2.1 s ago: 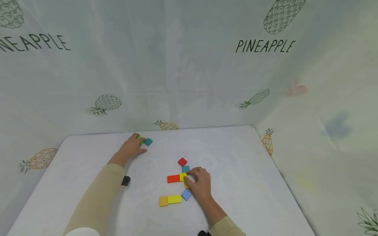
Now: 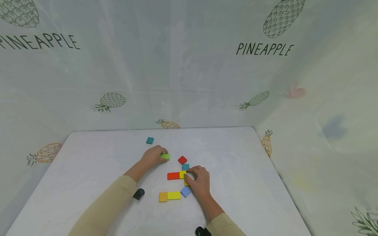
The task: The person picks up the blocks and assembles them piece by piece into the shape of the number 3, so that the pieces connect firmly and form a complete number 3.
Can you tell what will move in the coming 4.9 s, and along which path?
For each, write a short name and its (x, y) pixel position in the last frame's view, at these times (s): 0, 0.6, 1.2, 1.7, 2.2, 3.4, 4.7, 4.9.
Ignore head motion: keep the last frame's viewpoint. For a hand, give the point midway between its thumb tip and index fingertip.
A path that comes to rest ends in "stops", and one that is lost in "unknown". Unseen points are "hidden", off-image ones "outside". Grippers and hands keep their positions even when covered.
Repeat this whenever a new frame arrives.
light green rectangular block: (165, 157) (172, 158) stops
left hand: (167, 160) (174, 161) (173, 161) (168, 160) (167, 159) (161, 152) (149, 142) (149, 142)

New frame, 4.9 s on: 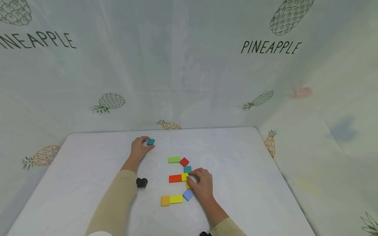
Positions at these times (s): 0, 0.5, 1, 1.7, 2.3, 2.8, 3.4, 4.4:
teal square block: (151, 142) (152, 143) (156, 147) (162, 156) (163, 160) stops
left hand: (150, 143) (151, 144) (156, 148) (162, 158) (163, 162) stops

